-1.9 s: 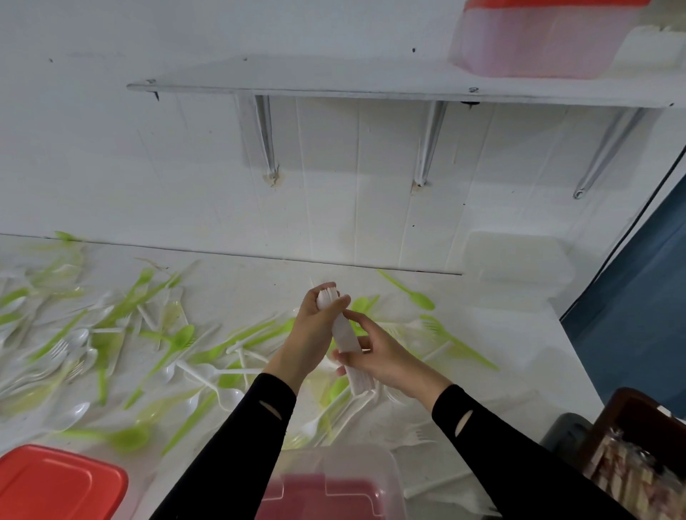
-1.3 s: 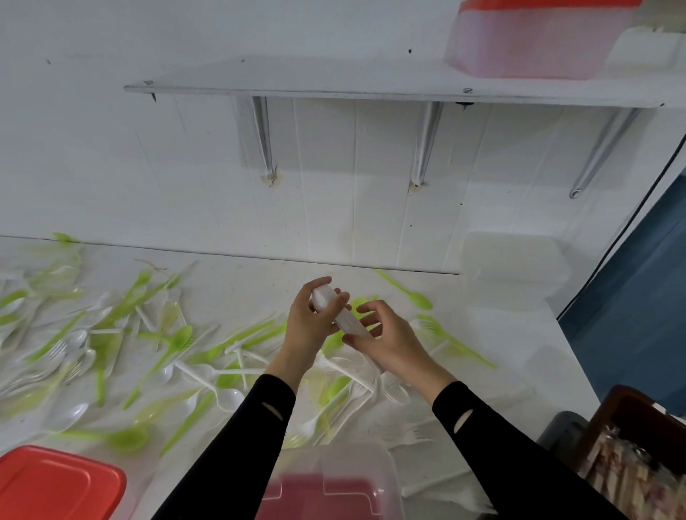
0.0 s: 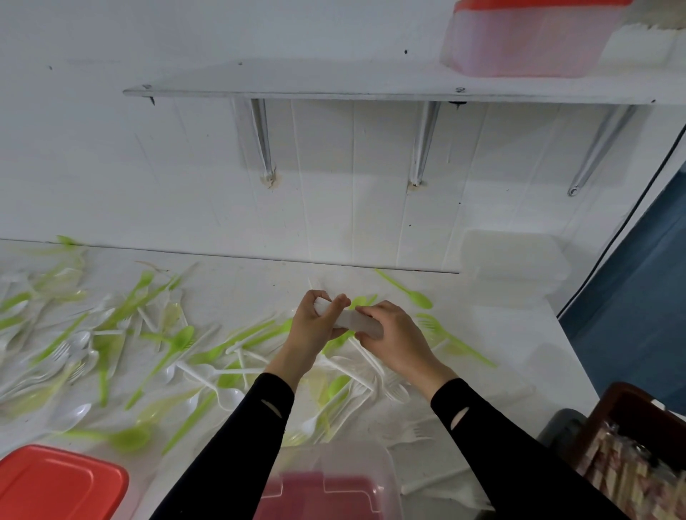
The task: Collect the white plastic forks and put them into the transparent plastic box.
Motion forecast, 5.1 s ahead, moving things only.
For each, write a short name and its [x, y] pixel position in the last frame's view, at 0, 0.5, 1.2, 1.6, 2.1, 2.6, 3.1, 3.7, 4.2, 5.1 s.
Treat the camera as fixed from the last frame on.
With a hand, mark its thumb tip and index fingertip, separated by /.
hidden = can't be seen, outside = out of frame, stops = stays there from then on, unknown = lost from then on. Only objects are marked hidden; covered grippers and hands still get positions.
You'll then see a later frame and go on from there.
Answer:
stack of white plastic spoons: [348, 318] [347, 314] [280, 506] [280, 505] [295, 503] stops
stack of white plastic spoons: hidden hidden hidden hidden hidden hidden [377, 308] [363, 360] [287, 398] [235, 430]
left hand: [344, 295]/[333, 300] [300, 289]/[315, 298] [233, 452]/[262, 445] [239, 453]/[271, 456] [233, 408]/[259, 411] [309, 349]/[303, 347] [303, 339]/[299, 341] [254, 398]/[260, 392] [218, 405]/[233, 383] [191, 314]/[193, 327]
right hand: [357, 332]/[357, 303] [359, 333]/[355, 313] outside/[290, 486] outside/[296, 492] [256, 450]/[289, 481] [342, 368]/[339, 365] [391, 319]/[380, 312] [340, 370]/[355, 373] [287, 406]/[272, 405] [232, 429]/[227, 403]

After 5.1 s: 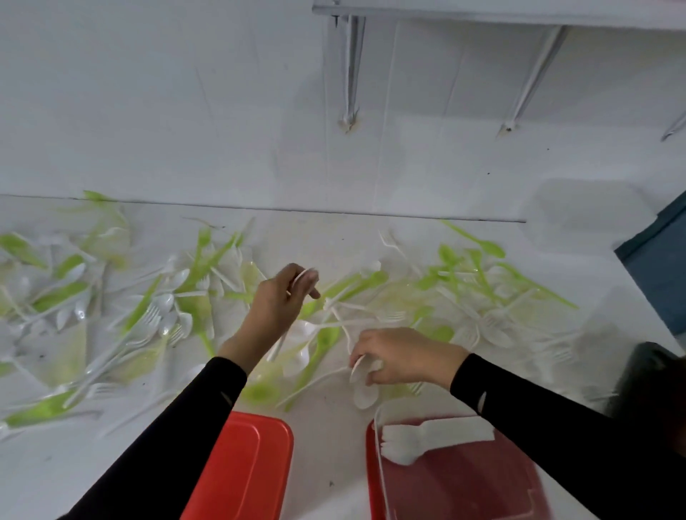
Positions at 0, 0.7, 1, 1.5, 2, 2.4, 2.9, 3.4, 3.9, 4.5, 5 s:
stack of white plastic spoons: [364, 378] [368, 382] [369, 381] [326, 301] [339, 272] [384, 241] [376, 254] [417, 227] [381, 255] [499, 262] [498, 297]
left hand: [311, 273]/[311, 285] [303, 334]/[286, 329] [279, 325]/[300, 323] [310, 365]/[287, 346] [256, 292]/[257, 291] [200, 251]/[210, 223] [268, 307]/[266, 303] [294, 304]/[293, 294] [344, 257]/[341, 265] [507, 264]/[477, 268] [506, 268]/[510, 247]
right hand: [364, 378]/[347, 355] [363, 390]/[356, 366] [367, 397]/[362, 377] [322, 309]/[325, 307] [328, 289]/[335, 283] [379, 249]/[374, 249] [368, 265]/[378, 263] [404, 223]/[405, 221] [355, 255]/[352, 241] [488, 254]/[481, 241] [523, 262]/[532, 255]

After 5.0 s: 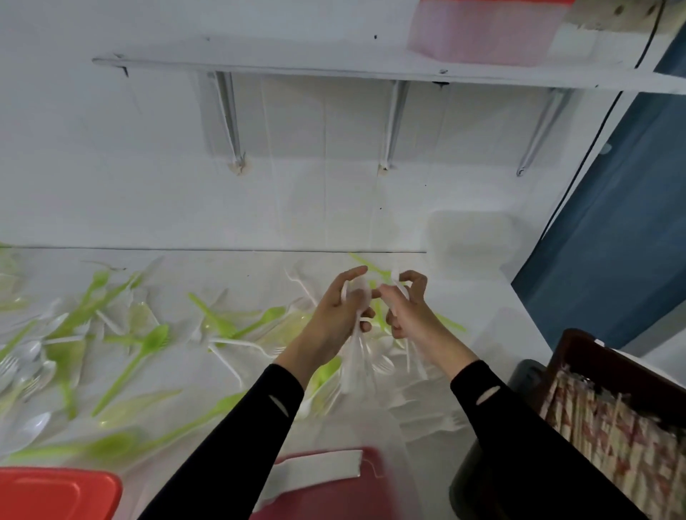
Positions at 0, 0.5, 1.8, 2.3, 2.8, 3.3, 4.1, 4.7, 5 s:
stack of white plastic spoons: [361, 322] [355, 338] [326, 318] [331, 319] [342, 327] [348, 330] [335, 330] [339, 314] [343, 304]
left hand: [365, 293]/[369, 272] [365, 278]/[366, 306] [301, 271]/[305, 278] [330, 264]/[325, 282] [360, 288]/[351, 284] [354, 283]/[358, 285] [328, 271]/[336, 281] [334, 266]/[333, 281] [337, 276]/[333, 271]
right hand: [380, 285]/[393, 279] [360, 299]/[352, 294] [383, 354]/[398, 352] [410, 273]/[410, 262] [376, 284]/[375, 262] [363, 292]/[366, 294] [369, 294]/[362, 286] [335, 334]/[332, 290] [345, 321]/[349, 286]

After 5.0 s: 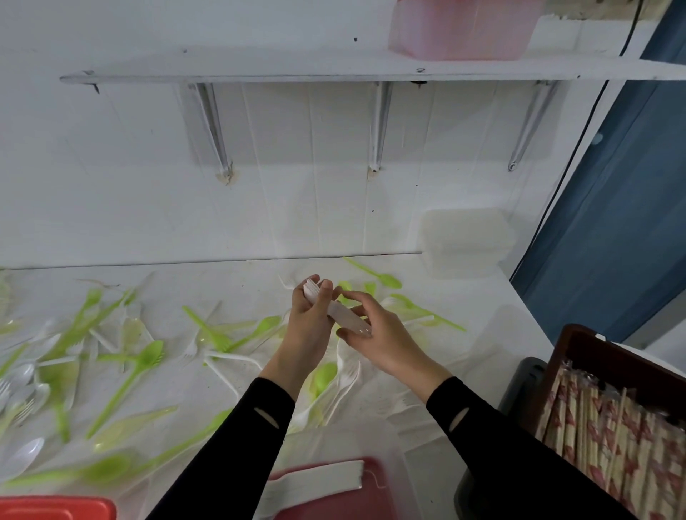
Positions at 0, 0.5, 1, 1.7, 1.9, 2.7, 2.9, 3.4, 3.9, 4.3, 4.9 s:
stack of white plastic spoons: [338, 310] [337, 310] [325, 300] outside [268, 511] [307, 502] [307, 502] hidden hidden hidden hidden
small bunch of white plastic spoons: hidden hidden hidden hidden hidden hidden hidden hidden [42, 389] [34, 391] [22, 315]
left hand: [329, 282]/[325, 277] [332, 281]/[329, 278] [280, 280]/[293, 280] [253, 425]/[257, 424] [253, 423]/[257, 424] [114, 411]/[137, 408] outside/[4, 429] outside outside outside outside
right hand: [339, 328]/[341, 292] [348, 327]/[343, 306] [334, 320]/[331, 307] [292, 514]/[288, 493] [291, 506]/[283, 474] [125, 451]/[150, 450] [67, 459]/[89, 459] [14, 451]/[55, 426] [25, 349]/[23, 348] [22, 407]/[50, 402] [27, 312]/[27, 308]

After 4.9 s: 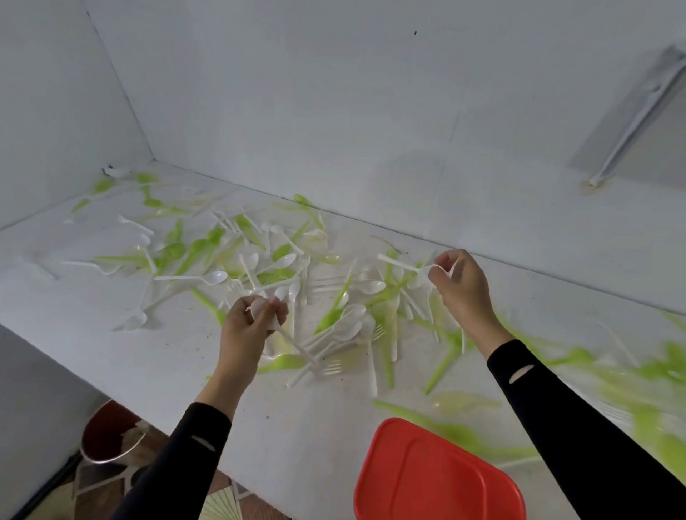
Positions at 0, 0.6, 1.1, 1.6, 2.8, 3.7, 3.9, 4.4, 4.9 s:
bunch of white plastic spoons: [279, 326] [314, 307] [337, 320] [330, 297] [342, 272] [331, 299] [333, 299] [322, 283] [325, 254]
small bunch of white plastic spoons: [429, 272] [455, 265] [418, 281] [437, 278] [365, 331] [393, 297] [428, 282] [441, 281] [440, 288]
left hand: [275, 297]/[271, 303] [323, 313]/[317, 314] [357, 326]/[340, 319] [339, 285]/[333, 285] [348, 277]/[340, 270] [315, 311]/[340, 307] [319, 320]/[332, 308] [340, 290]/[320, 286] [342, 253]/[339, 252]
right hand: [432, 271]/[437, 269] [435, 253]/[438, 255] [416, 268]/[405, 247] [435, 254]/[437, 250] [353, 327]/[364, 320] [389, 298]/[394, 301] [425, 280]/[422, 281] [432, 273]/[445, 286] [433, 288]/[440, 289]

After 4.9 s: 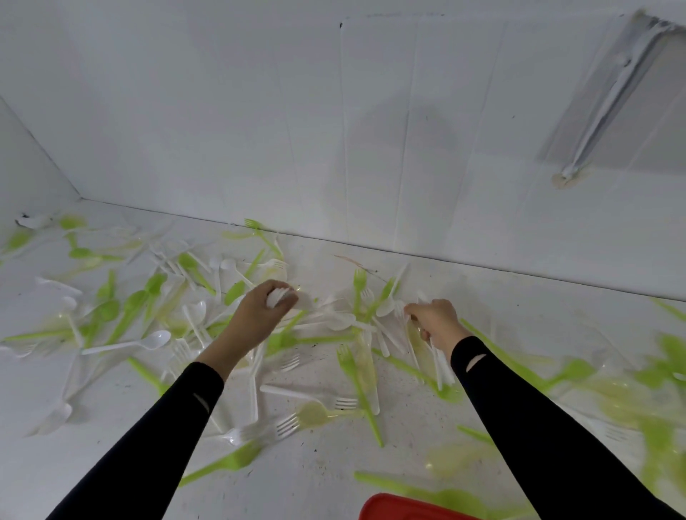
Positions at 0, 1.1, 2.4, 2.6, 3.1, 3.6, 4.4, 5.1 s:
bunch of white plastic spoons: [277, 300] [335, 320] [503, 368] [601, 399] outside outside outside outside
small bunch of white plastic spoons: [416, 313] [383, 308] [561, 333] [655, 366] outside outside outside outside
left hand: [296, 296]/[293, 295] [340, 329]/[342, 312] [493, 311]/[489, 307] [608, 333]/[592, 345] outside outside outside outside
right hand: [408, 313]/[415, 315] [397, 306]/[389, 294] [536, 341]/[542, 317] [633, 384]/[629, 344] outside outside outside outside

